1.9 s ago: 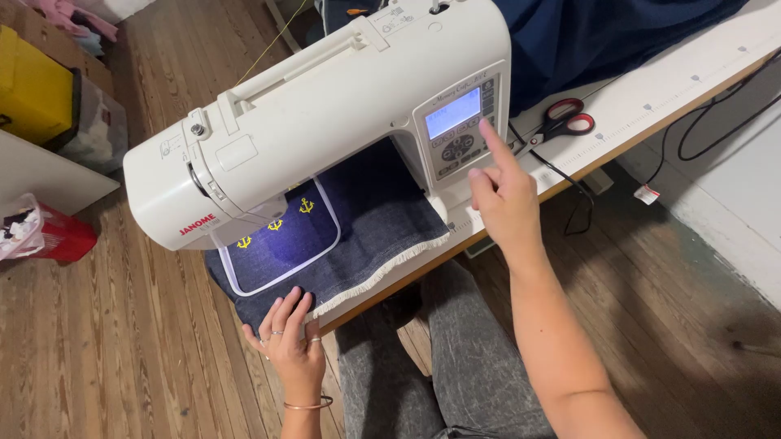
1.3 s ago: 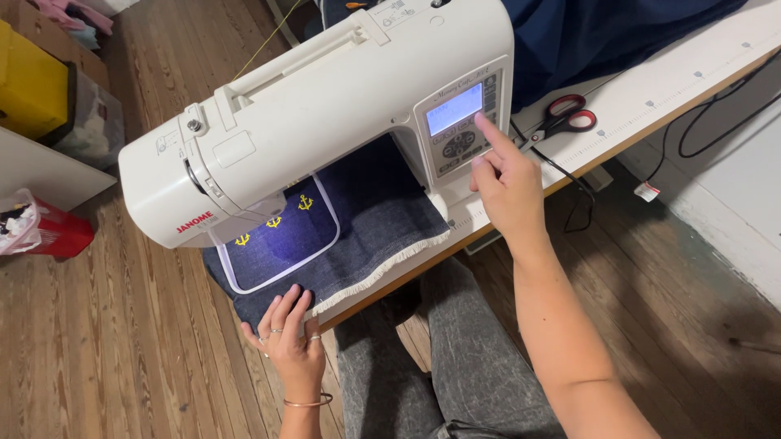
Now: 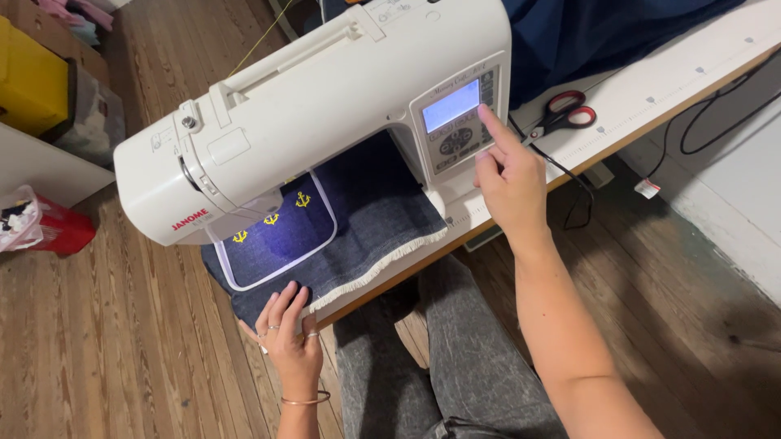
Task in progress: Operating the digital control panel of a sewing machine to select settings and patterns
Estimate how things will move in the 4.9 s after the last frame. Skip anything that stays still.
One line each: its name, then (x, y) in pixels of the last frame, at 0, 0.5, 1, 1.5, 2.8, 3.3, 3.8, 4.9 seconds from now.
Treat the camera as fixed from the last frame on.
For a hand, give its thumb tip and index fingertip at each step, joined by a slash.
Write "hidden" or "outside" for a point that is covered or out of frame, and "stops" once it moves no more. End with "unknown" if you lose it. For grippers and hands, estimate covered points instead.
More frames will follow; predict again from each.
right hand: (487, 156)/(482, 107) (488, 159)/(475, 124) (506, 147)/(507, 89) (485, 177)/(474, 136) (476, 172)/(466, 127) (464, 167)/(450, 129) (488, 151)/(488, 103) (467, 180)/(475, 127)

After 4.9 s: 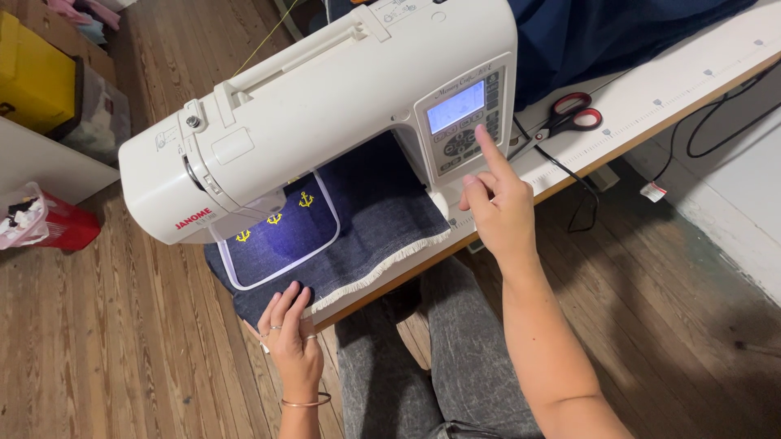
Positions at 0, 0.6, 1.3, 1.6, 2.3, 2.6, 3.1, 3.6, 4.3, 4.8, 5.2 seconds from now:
left hand: (298, 315)/(308, 291) (303, 313)/(308, 291) (304, 313)/(309, 291) (304, 314)/(308, 291) (303, 314)/(307, 291) (304, 313)/(309, 291) (304, 314)/(309, 292) (306, 313)/(308, 291) (320, 312)/(314, 294) (343, 300)/(344, 273) (334, 305)/(343, 275)
right hand: (472, 180)/(480, 127) (476, 180)/(477, 129) (477, 178)/(480, 129) (473, 177)/(478, 128) (482, 170)/(483, 120) (481, 174)/(483, 123) (469, 154)/(468, 100) (472, 162)/(472, 111) (474, 187)/(458, 143) (455, 187)/(445, 142) (465, 177)/(459, 132)

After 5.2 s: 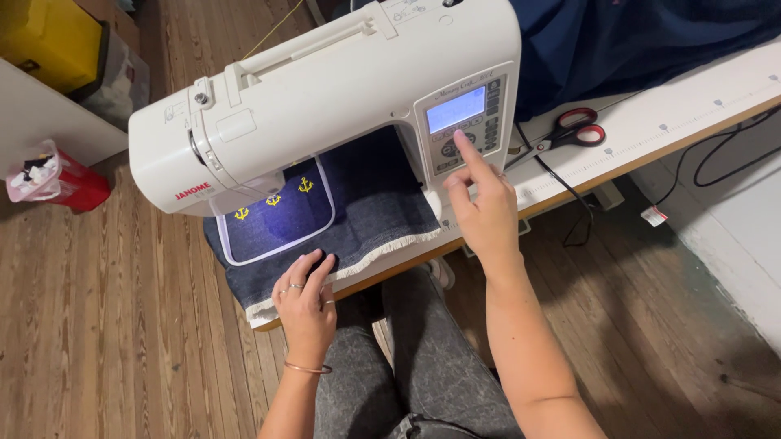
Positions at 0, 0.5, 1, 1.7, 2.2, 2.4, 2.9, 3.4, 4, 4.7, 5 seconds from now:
right hand: (457, 179)/(457, 134) (463, 172)/(468, 120) (451, 178)/(450, 129) (457, 170)/(455, 123) (457, 167)/(453, 122) (451, 171)/(451, 120) (461, 170)/(458, 123) (467, 183)/(461, 145) (453, 179)/(453, 133) (456, 176)/(453, 128) (455, 174)/(449, 128)

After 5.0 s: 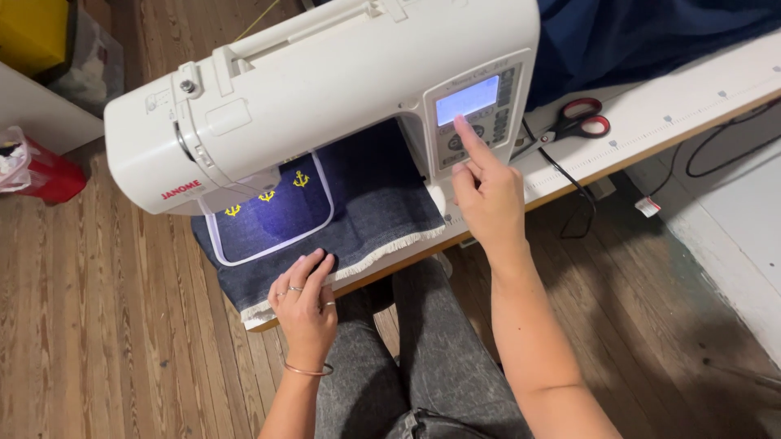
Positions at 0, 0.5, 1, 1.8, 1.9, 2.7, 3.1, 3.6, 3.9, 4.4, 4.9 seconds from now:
right hand: (462, 167)/(457, 118) (449, 164)/(442, 114) (486, 177)/(476, 128) (483, 154)/(475, 107) (478, 152)/(472, 104) (474, 153)/(469, 104) (499, 178)/(498, 130) (492, 177)/(491, 128) (489, 183)/(491, 133) stops

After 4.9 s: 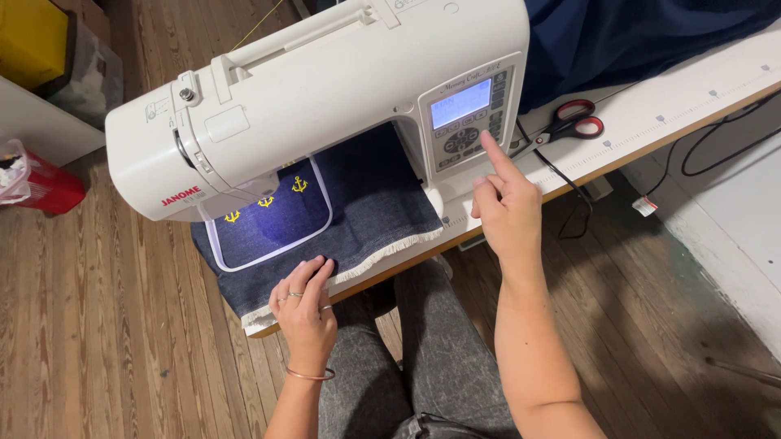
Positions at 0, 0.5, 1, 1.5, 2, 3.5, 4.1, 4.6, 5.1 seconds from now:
right hand: (483, 182)/(484, 133) (479, 179)/(484, 128) (475, 174)/(483, 122) (479, 149)/(485, 95) (481, 148)/(486, 96) (477, 179)/(471, 129) (464, 165)/(465, 112) (473, 173)/(472, 120) (476, 179)/(474, 129)

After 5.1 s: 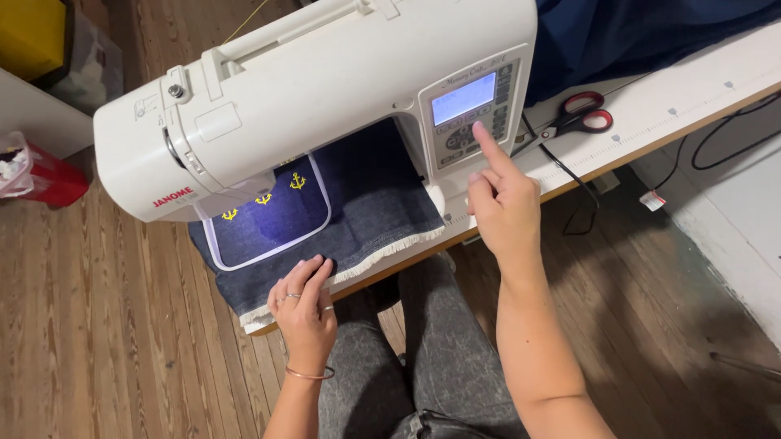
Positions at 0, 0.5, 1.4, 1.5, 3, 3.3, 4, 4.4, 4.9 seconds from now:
right hand: (479, 178)/(477, 125) (469, 160)/(470, 110) (478, 179)/(471, 132) (478, 178)/(473, 132) (473, 179)/(473, 126) (482, 168)/(495, 112) (485, 144)/(485, 91) (486, 169)/(487, 117) (461, 179)/(452, 128)

